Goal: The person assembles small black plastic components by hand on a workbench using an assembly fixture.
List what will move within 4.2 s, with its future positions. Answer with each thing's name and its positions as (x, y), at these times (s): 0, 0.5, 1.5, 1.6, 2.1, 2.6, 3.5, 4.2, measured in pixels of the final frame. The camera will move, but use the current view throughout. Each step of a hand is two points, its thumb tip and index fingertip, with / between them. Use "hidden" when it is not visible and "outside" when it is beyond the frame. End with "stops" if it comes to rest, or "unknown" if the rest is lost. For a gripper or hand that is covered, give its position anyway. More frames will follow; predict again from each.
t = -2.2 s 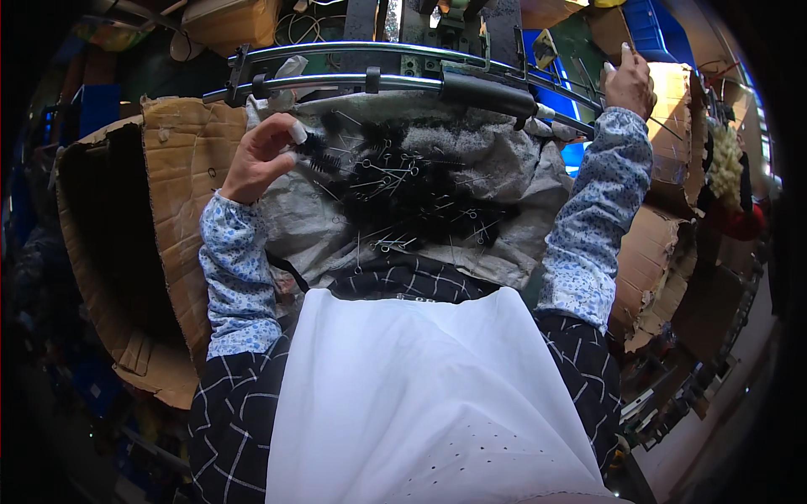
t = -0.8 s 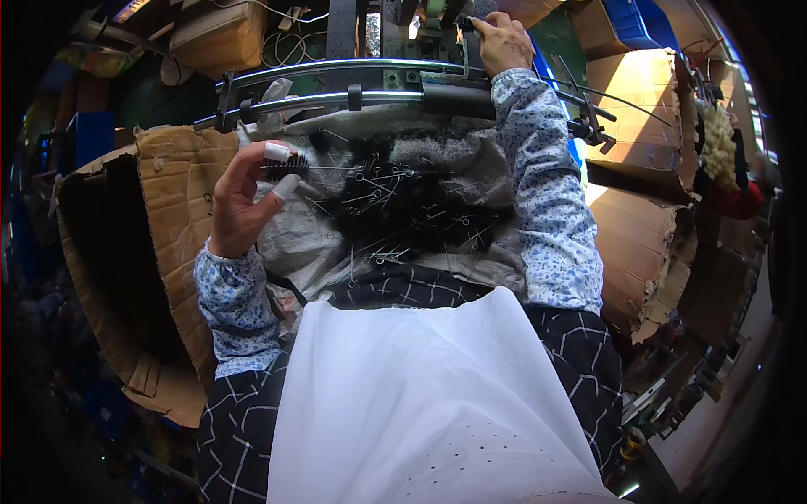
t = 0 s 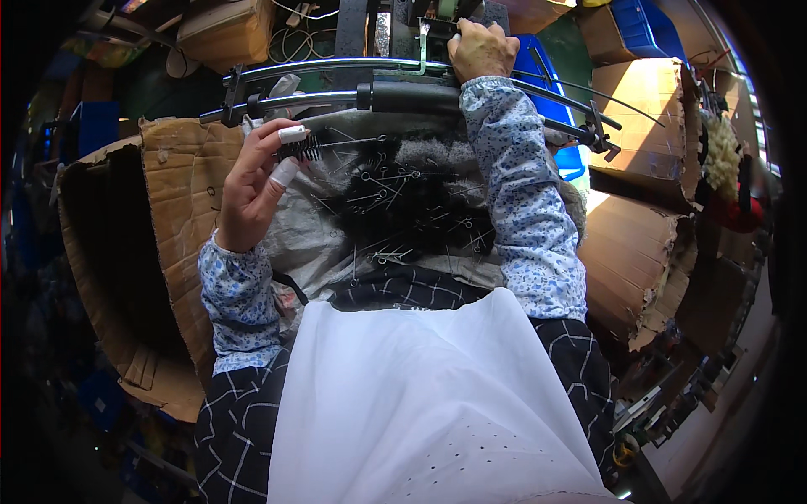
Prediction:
sliding fixture carriage with black grip: (419, 98) (473, 103) (473, 103) (473, 103) (473, 103) (416, 97) (471, 103) (471, 103)
black wire-handled brush: (443, 28) (487, 27) hidden hidden hidden hidden hidden hidden
black wire-handled brush: (299, 147) (329, 135) (474, 29) (479, 29) (478, 27) (442, 28) hidden hidden
black wire-handled brush: hidden hidden (324, 145) (326, 146) (311, 161) (278, 142) (383, 131) (481, 32)
left hand: (290, 167)/(294, 129) (319, 151)/(318, 121) (313, 158)/(329, 134) (311, 161)/(327, 135) (308, 175)/(314, 147) (286, 154)/(279, 129) (379, 144)/(383, 114) (366, 144)/(369, 122)
right hand: (454, 35)/(462, 27) (519, 35)/(515, 27) (495, 35)/(487, 23) (495, 35)/(487, 24) (494, 46)/(506, 28) (454, 37)/(460, 27) (500, 70)/(500, 51) (500, 40)/(495, 27)

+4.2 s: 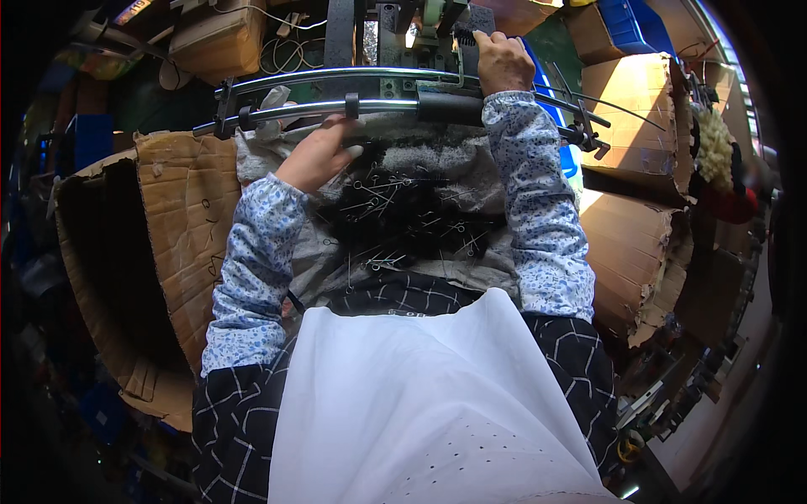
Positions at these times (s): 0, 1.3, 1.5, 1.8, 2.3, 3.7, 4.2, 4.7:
sliding fixture carriage with black grip: (462, 108) (462, 108) (439, 106) (399, 105) (462, 108) (462, 108) (441, 106) (436, 105)
black wire-handled brush: (465, 37) (464, 33) (451, 29) (422, 35) (473, 32) hidden hidden hidden
black wire-handled brush: hidden (288, 136) (282, 131) (286, 129) (327, 119) (461, 32) (453, 31) (447, 29)
black wire-handled brush: hidden hidden hidden hidden hidden (361, 152) (314, 157) (288, 147)
left hand: (356, 152)/(358, 130) (294, 148)/(293, 120) (280, 142)/(280, 114) (284, 141)/(286, 112) (317, 137)/(321, 108) (366, 164)/(364, 134) (315, 165)/(309, 141) (290, 159)/(284, 133)
right hand: (484, 44)/(479, 31) (478, 49)/(489, 36) (465, 46)/(472, 36) (438, 43)/(445, 34) (497, 37)/(496, 32) (472, 38)/(468, 28) (467, 47)/(474, 33) (463, 46)/(471, 34)

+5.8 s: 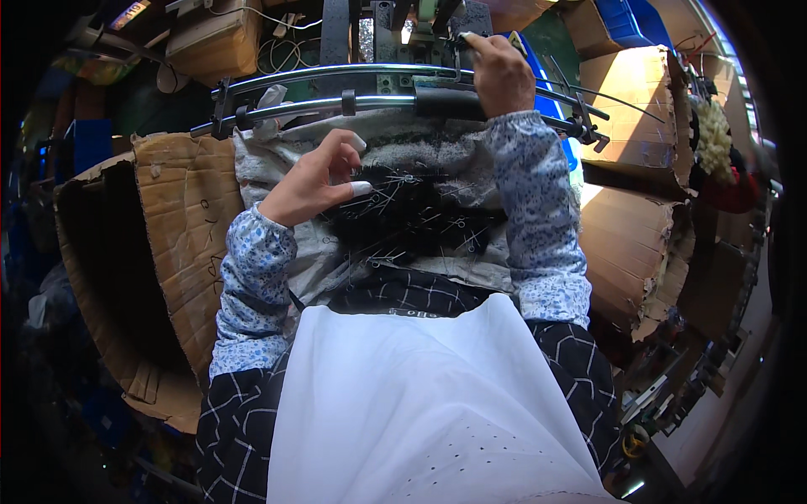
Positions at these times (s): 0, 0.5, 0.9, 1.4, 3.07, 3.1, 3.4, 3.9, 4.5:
sliding fixture carriage with black grip: (458, 105) (458, 105) (458, 105) (403, 101) (454, 103) (454, 103) (454, 103) (454, 103) (404, 101)
black wire-handled brush: (458, 42) (458, 28) (459, 28) (425, 31) hidden hidden hidden hidden hidden
black wire-handled brush: hidden (358, 171) (341, 154) (343, 141) (456, 29) (455, 28) (456, 29) (459, 27) (425, 32)
black wire-handled brush: hidden hidden hidden hidden (332, 151) (332, 151) (333, 152) (286, 135) (284, 118)
left hand: (361, 188)/(361, 150) (346, 185)/(355, 158) (332, 172)/(334, 140) (327, 162)/(327, 131) (336, 163)/(330, 138) (336, 163)/(330, 138) (337, 162)/(329, 136) (299, 145)/(294, 120) (291, 125)/(284, 105)
right hand: (467, 57)/(463, 44) (472, 32)/(469, 23) (476, 44)/(485, 30) (437, 40)/(444, 31) (473, 33)/(467, 24) (473, 33)/(467, 24) (470, 32)/(469, 25) (472, 38)/(481, 26) (439, 38)/(446, 30)

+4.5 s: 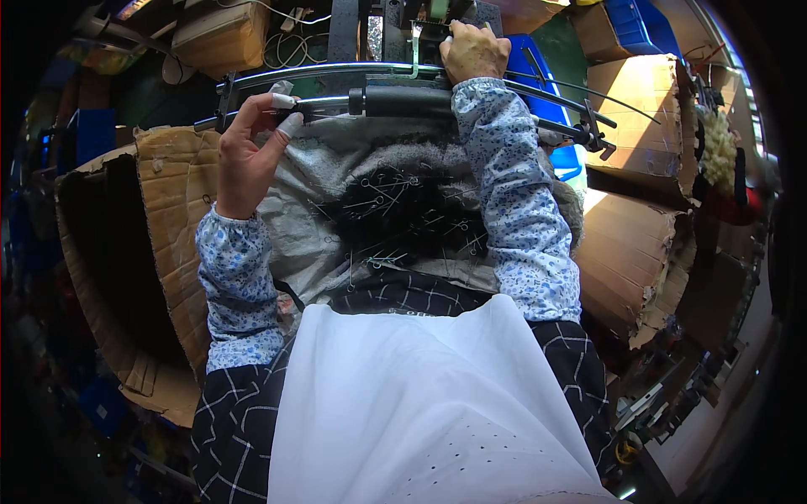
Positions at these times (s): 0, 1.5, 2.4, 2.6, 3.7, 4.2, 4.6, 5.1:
sliding fixture carriage with black grip: (411, 101) (464, 105) (421, 100) (411, 99) (464, 105) (464, 105) (464, 105) (450, 104)
black wire-handled brush: (290, 115) (468, 29) (443, 31) (434, 31) hidden hidden hidden hidden
black wire-handled brush: hidden hidden (363, 191) (360, 199) (425, 96) (468, 29) stops
left hand: (297, 122)/(290, 102) (349, 206)/(359, 175) (359, 208)/(369, 178) (354, 210)/(365, 181) (402, 165)/(397, 135) (413, 229)/(427, 220) (415, 236)/(431, 228) (344, 202)/(344, 156)
right hand: (449, 39)/(456, 30) (484, 33)/(481, 24) (454, 39)/(462, 31) (450, 37)/(457, 30) (445, 100)/(435, 81) (484, 33)/(479, 23) (484, 34)/(480, 23) (479, 46)/(487, 32)

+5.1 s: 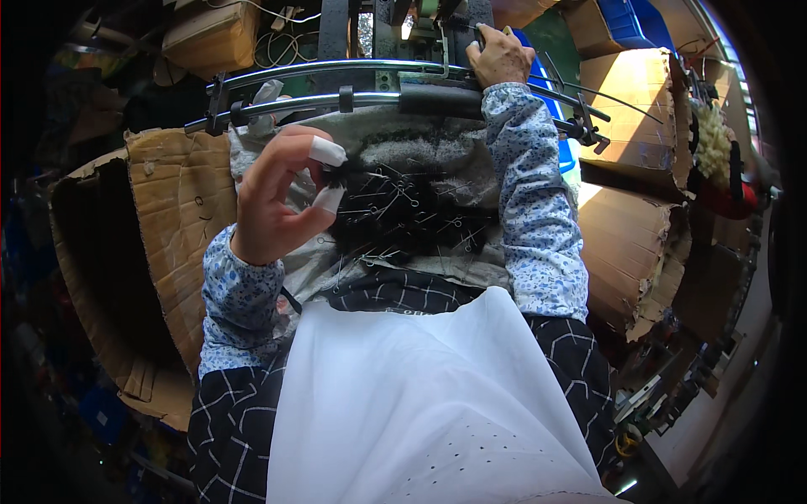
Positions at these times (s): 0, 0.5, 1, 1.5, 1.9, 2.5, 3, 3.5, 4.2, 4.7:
sliding fixture carriage with black grip: (445, 101) (412, 99) (460, 104) (460, 104) (460, 104) (460, 104) (413, 97) (458, 101) stops
black wire-handled brush: (459, 24) (433, 27) (507, 28) hidden hidden hidden hidden hidden hidden hidden
black wire-handled brush: (343, 174) (340, 151) (401, 155) (429, 99) (461, 27) (462, 25) (433, 27) (460, 24) hidden hidden
black wire-handled brush: hidden hidden hidden hidden (382, 172) (379, 182) (366, 166) (338, 134) (406, 118) (414, 99)
left hand: (339, 202)/(339, 154) (330, 178)/(322, 126) (387, 171)/(400, 137) (400, 131)/(402, 95) (373, 183)/(392, 166) (376, 195)/(386, 176) (361, 163)/(377, 154) (346, 139)/(353, 124) (393, 135)/(403, 102) (395, 135)/(389, 109)
right hand: (473, 42)/(481, 28) (446, 39)/(454, 25) (529, 28)/(528, 24) (452, 97)/(440, 78) (478, 32)/(476, 21) (477, 35)/(481, 20) (446, 35)/(455, 29) (487, 34)/(493, 29) (415, 132)/(408, 114) (431, 93)/(422, 87)

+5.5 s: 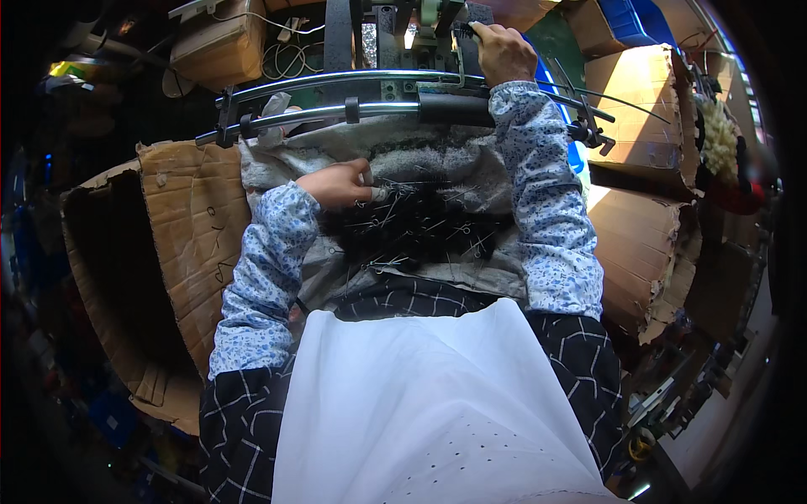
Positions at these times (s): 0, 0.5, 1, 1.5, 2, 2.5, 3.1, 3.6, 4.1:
sliding fixture carriage with black grip: (463, 110) (463, 110) (452, 108) (426, 107) (465, 109) (465, 109) (465, 109) (465, 109) (405, 107)
black wire-handled brush: (464, 30) (462, 31) (461, 31) (445, 37) (489, 22) hidden hidden hidden hidden
black wire-handled brush: hidden hidden (345, 183) (336, 160) (355, 140) (392, 109) (465, 34) (468, 32) (427, 35)
left hand: (375, 190)/(364, 181) (381, 213)/(373, 184) (356, 196)/(351, 169) (341, 168)/(341, 153) (358, 153)/(361, 135) (368, 131)/(360, 106) (353, 149)/(347, 132) (352, 147)/(355, 128) (345, 143)/(342, 124)
right hand: (482, 35)/(479, 25) (475, 36)/(470, 25) (476, 48)/(484, 34) (458, 43)/(463, 35) (543, 37)/(537, 28) (406, 121)/(396, 101) (481, 36)/(478, 27) (481, 46)/(489, 27) (442, 43)/(448, 31)

